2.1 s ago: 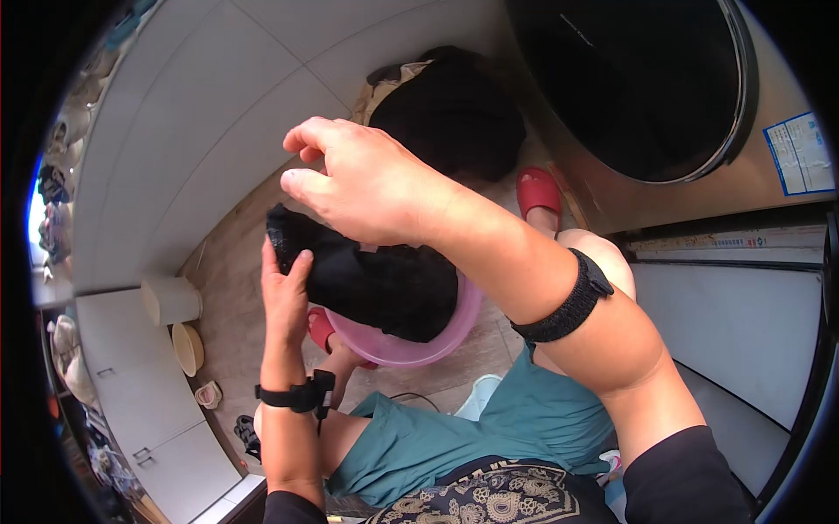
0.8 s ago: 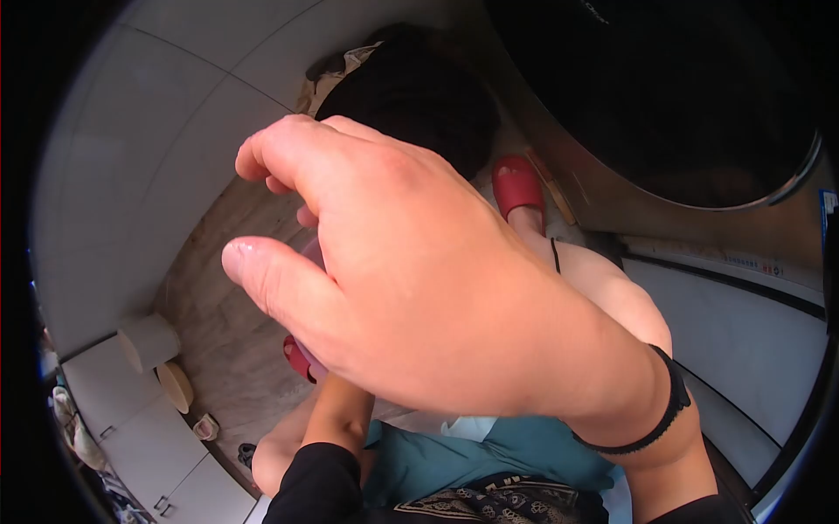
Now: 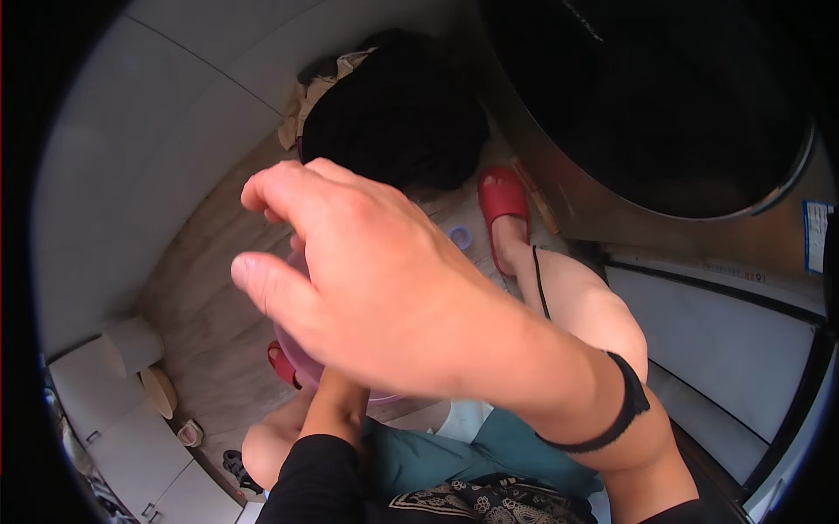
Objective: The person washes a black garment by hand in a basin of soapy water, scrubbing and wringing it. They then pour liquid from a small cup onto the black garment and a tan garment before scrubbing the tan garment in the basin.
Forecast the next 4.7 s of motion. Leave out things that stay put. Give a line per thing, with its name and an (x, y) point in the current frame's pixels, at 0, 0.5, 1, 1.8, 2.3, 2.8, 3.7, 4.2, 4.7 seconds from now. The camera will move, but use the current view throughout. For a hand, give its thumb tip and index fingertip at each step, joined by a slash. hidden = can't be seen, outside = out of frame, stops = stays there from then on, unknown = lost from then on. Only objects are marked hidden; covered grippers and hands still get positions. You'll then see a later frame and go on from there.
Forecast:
wet black garment: (340, 307) (347, 364) (299, 423) (269, 411) (299, 402) (281, 422) (279, 403) (235, 406) (255, 413)
left hand: (394, 280)/(383, 267) (298, 358)/(304, 321) (254, 423)/(224, 357) (225, 395)/(235, 363) (230, 368)/(252, 343) (220, 362)/(245, 353) (207, 374)/(237, 351) (187, 397)/(186, 377) (209, 421)/(211, 380)
right hand: (263, 264)/(278, 214) (223, 323)/(242, 264) (230, 393)/(230, 356) (225, 360)/(207, 337) (237, 346)/(244, 347) (234, 399)/(228, 361) (220, 336)/(227, 316) (214, 365)/(188, 324) (201, 346)/(206, 324)

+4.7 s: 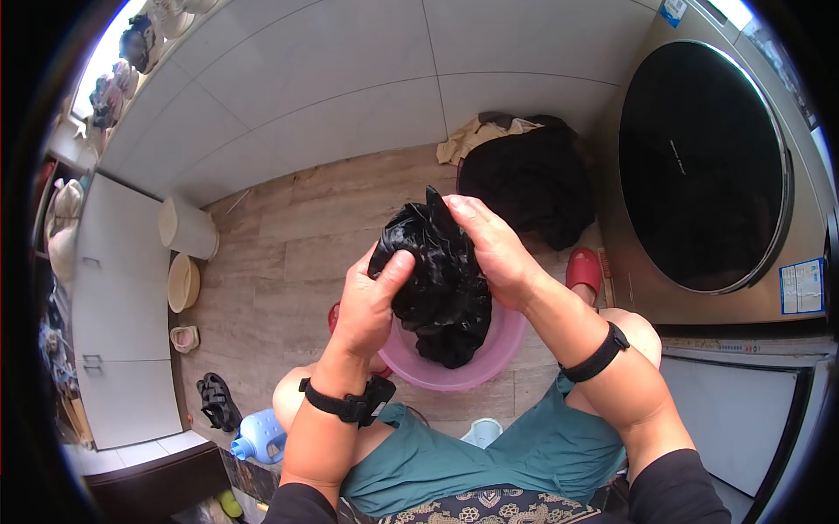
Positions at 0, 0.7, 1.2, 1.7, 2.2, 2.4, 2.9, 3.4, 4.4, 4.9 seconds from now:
wet black garment: (437, 275) (422, 285) (433, 262) (448, 283) (427, 270) (427, 276) (425, 256) (432, 258) (456, 318) (455, 327)
left hand: (406, 253)/(416, 235) (370, 243)/(397, 229) (372, 242)/(378, 225) (422, 269)/(420, 244) (352, 227)/(394, 209) (355, 225)/(401, 216) (408, 242)/(418, 264) (405, 249)/(427, 259) (421, 243)/(453, 256) (411, 256)/(442, 249)
right hand: (453, 203)/(435, 203) (425, 248)/(422, 242) (482, 176)/(470, 190) (473, 185)/(448, 212) (452, 213)/(460, 193) (444, 223)/(444, 204) (403, 278)/(412, 282) (405, 270)/(429, 285) (414, 238)/(437, 254) (405, 258)/(421, 262)

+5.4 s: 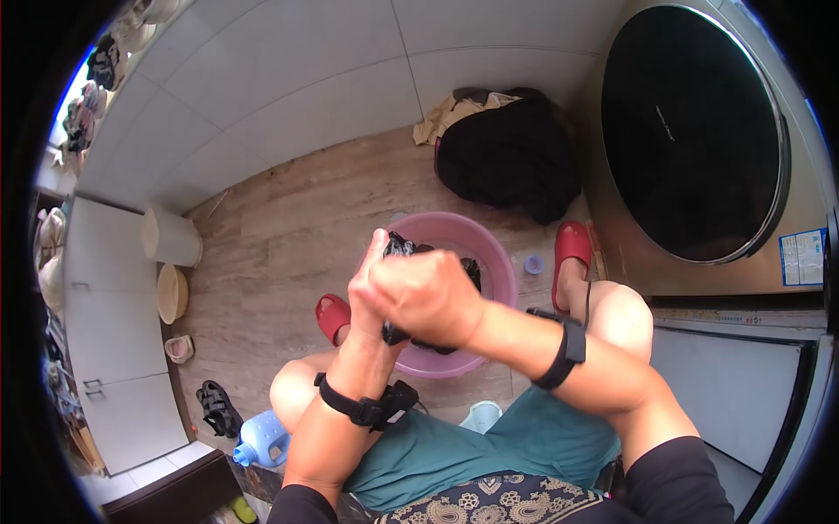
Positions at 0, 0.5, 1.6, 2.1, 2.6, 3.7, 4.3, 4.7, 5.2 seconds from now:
wet black garment: (401, 249) (386, 258) (424, 285) (477, 243) (420, 297) (399, 267) (391, 251) (435, 307) (429, 318)
left hand: (381, 241)/(414, 233) (303, 214)/(362, 194) (313, 233)/(376, 193) (458, 311)/(462, 256) (374, 238)/(389, 217) (358, 229)/(399, 233) (361, 228)/(388, 243) (383, 235)/(407, 237) (377, 237)/(404, 238)
right hand: (368, 268)/(397, 271) (411, 179)/(411, 183) (395, 214)/(395, 192) (518, 96)/(479, 129) (398, 248)/(408, 215) (394, 275)/(390, 240) (375, 287)/(386, 272) (390, 252)/(405, 250) (386, 250)/(399, 252)

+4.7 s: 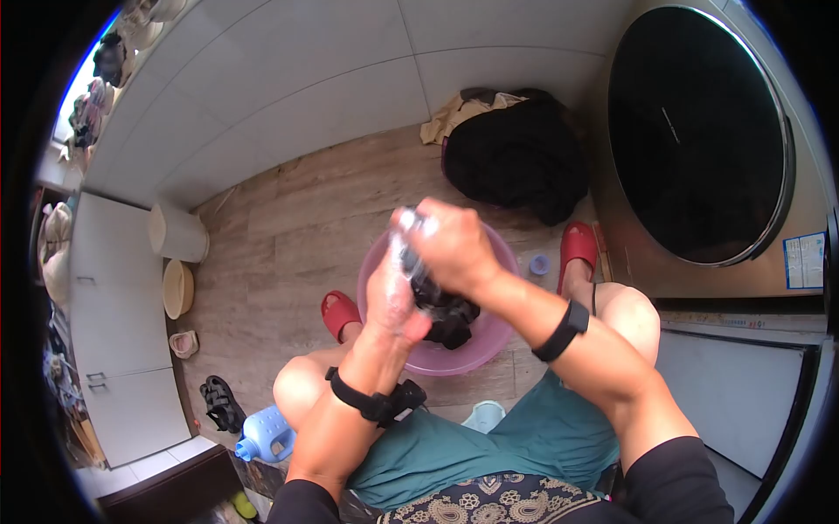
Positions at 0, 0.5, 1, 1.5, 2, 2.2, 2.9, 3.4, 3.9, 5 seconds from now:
wet black garment: (439, 304) (434, 315) (397, 290) (419, 276) (433, 274) (436, 259) (420, 274) (399, 296) (418, 274) (438, 282)
left hand: (389, 233)/(412, 234) (383, 234)/(409, 235) (387, 245)/(410, 250) (354, 217)/(405, 208) (373, 239)/(381, 208) (452, 307)/(440, 236) (349, 241)/(377, 223) (366, 237)/(409, 247) (369, 230)/(416, 226) (393, 230)/(426, 232)
right hand: (396, 249)/(411, 247) (392, 247)/(405, 249) (392, 267)/(407, 265) (417, 206)/(435, 162) (408, 235)/(415, 193) (408, 223)/(408, 191) (445, 221)/(458, 184) (388, 316)/(388, 273) (421, 237)/(422, 215) (425, 204)/(419, 214)

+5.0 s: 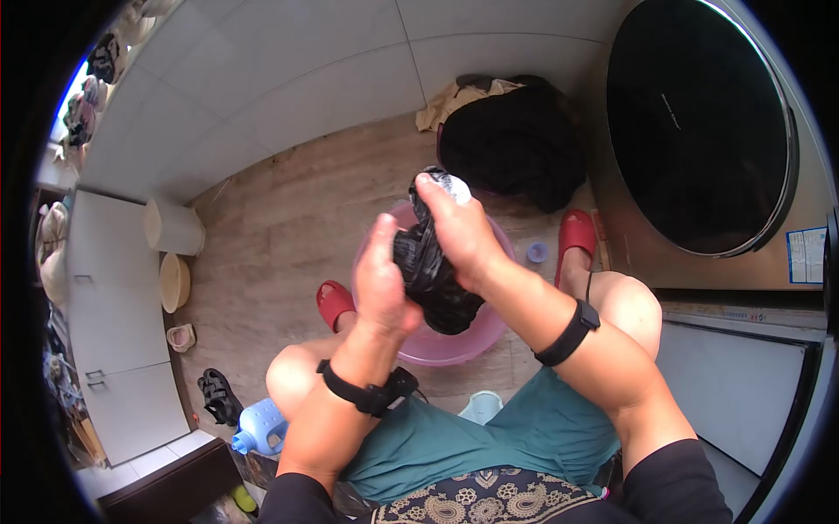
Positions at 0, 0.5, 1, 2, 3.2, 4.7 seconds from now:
wet black garment: (430, 269) (387, 262) (401, 248) (439, 274) (474, 209) (391, 260)
left hand: (384, 216)/(417, 217) (374, 218)/(403, 212) (382, 213)/(408, 209) (395, 212)/(425, 223) (395, 249)/(396, 247) (313, 219)/(355, 209)
right hand: (416, 188)/(410, 199) (382, 248)/(396, 208) (389, 240)/(397, 207) (413, 184)/(422, 184) (542, 61)/(518, 67) (418, 216)/(428, 201)

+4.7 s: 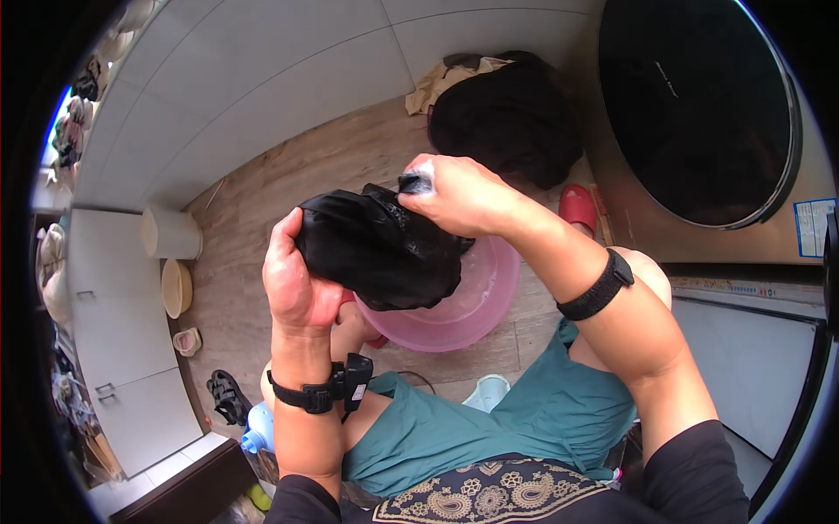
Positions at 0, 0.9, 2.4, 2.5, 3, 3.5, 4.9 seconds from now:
wet black garment: (380, 246) (373, 265) (371, 246) (372, 245) (346, 252) (371, 207) (360, 257)
left hand: (297, 210)/(338, 196) (317, 221)/(323, 203) (294, 231)/(320, 201) (282, 236)/(310, 200) (221, 237)/(244, 211) (240, 231)/(243, 216) (251, 239)/(263, 226)
right hand: (406, 199)/(416, 183) (381, 253)/(384, 251) (432, 264)/(423, 209) (441, 256)/(433, 201) (430, 248)/(442, 236) (486, 104)/(489, 92) (436, 248)/(429, 229)

